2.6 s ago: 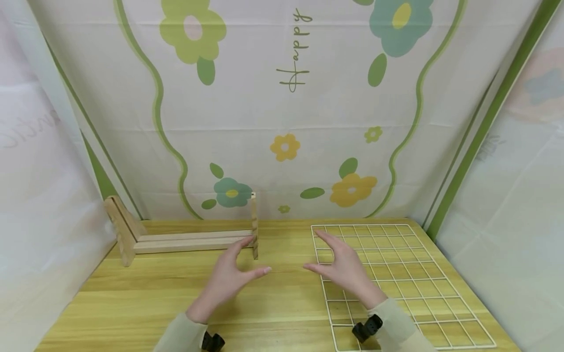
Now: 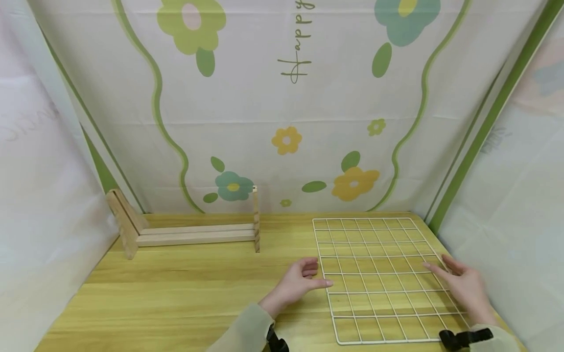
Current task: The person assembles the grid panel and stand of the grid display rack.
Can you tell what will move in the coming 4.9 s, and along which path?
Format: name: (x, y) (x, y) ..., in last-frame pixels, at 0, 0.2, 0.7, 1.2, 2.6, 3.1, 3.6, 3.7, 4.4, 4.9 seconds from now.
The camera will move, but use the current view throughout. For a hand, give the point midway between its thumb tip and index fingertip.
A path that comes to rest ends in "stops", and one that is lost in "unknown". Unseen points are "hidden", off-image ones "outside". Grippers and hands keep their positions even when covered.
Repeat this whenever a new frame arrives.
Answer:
white wire grid panel: (382, 264) (382, 264) (370, 262) (363, 262) (363, 255) (363, 252) (364, 249) (364, 249) (365, 244) (367, 236)
left hand: (325, 273) (326, 274) (317, 269) (306, 262) (302, 255) (301, 252) (300, 250) (300, 250) (298, 244) (299, 237)
right hand: (441, 261) (442, 262) (428, 263) (418, 264) (429, 260) (429, 258) (430, 255) (430, 255) (433, 250) (436, 242)

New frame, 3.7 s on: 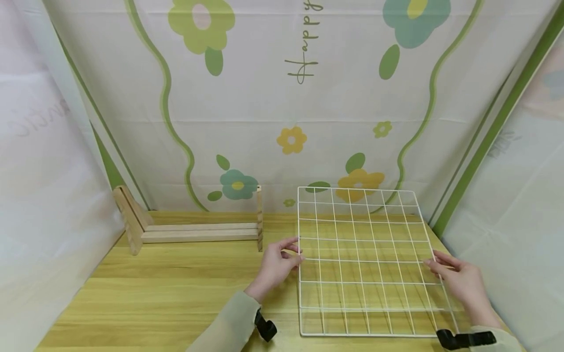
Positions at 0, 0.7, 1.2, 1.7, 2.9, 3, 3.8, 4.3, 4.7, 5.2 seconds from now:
white wire grid panel: (368, 250) (368, 245) (371, 238) (375, 234) (381, 229) stops
left hand: (303, 250) (302, 244) (303, 237) (303, 233) (305, 237) (305, 236) (305, 237) (305, 237) (304, 236) (293, 234)
right hand: (434, 258) (437, 253) (440, 245) (445, 238) (456, 236) (450, 236) (401, 232) (395, 226) stops

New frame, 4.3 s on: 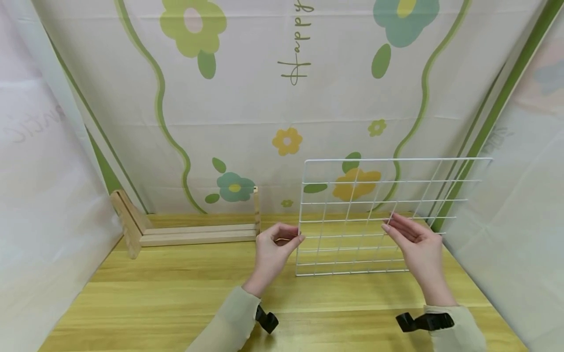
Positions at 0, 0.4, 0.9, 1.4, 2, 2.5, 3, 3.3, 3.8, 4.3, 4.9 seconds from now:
white wire grid panel: (377, 227) (377, 227) (378, 229) (377, 230) (378, 231) (375, 237) (371, 242) (368, 244) (367, 250) stops
left hand: (302, 236) (301, 235) (290, 234) (247, 229) (227, 229) (213, 228) (192, 227) (167, 221) (131, 213) (123, 209) (117, 203)
right hand: (391, 223) (389, 221) (387, 221) (387, 224) (387, 226) (384, 232) (380, 237) (378, 238) (378, 243) (379, 247) (380, 247)

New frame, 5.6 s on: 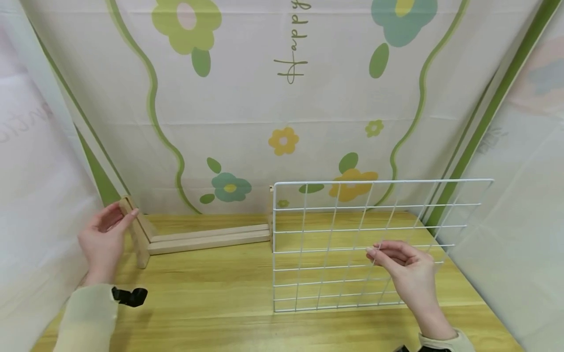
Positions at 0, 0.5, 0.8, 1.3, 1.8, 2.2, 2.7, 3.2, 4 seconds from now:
wooden rack stand: (209, 239) (209, 239) (210, 238) (211, 240) (218, 240) (227, 240) (241, 245) (256, 248) (272, 253)
left hand: (121, 208) (122, 203) (121, 203) (123, 202) (130, 201) (141, 199) (160, 201) (178, 201) (196, 207)

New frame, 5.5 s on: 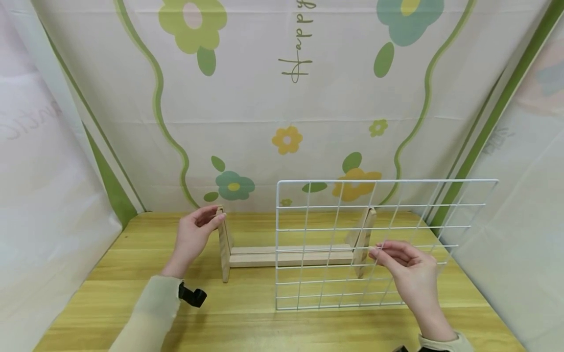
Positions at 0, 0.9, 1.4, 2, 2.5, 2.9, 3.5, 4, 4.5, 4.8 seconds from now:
white wire grid panel: (367, 256) (367, 257) (367, 257) (365, 254) (363, 253) (363, 253) (361, 252) (357, 249) (352, 242) (346, 235)
right hand: (379, 251) (379, 253) (378, 251) (377, 250) (376, 247) (375, 247) (374, 246) (369, 242) (364, 234) (359, 228)

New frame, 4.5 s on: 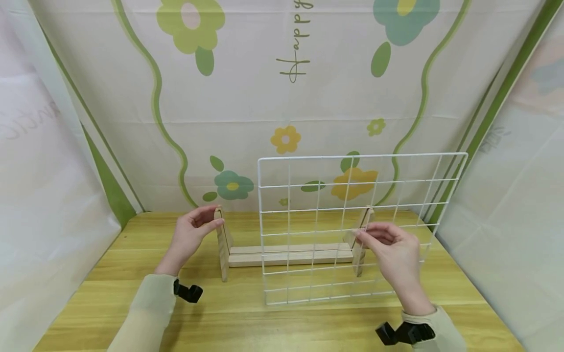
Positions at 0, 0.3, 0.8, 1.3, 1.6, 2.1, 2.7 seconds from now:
white wire grid panel: (350, 241) (344, 234) (337, 225) (327, 221) (325, 215) (320, 199) (312, 180)
right hand: (362, 232) (357, 227) (347, 217) (338, 211) (334, 203) (328, 185) (319, 164)

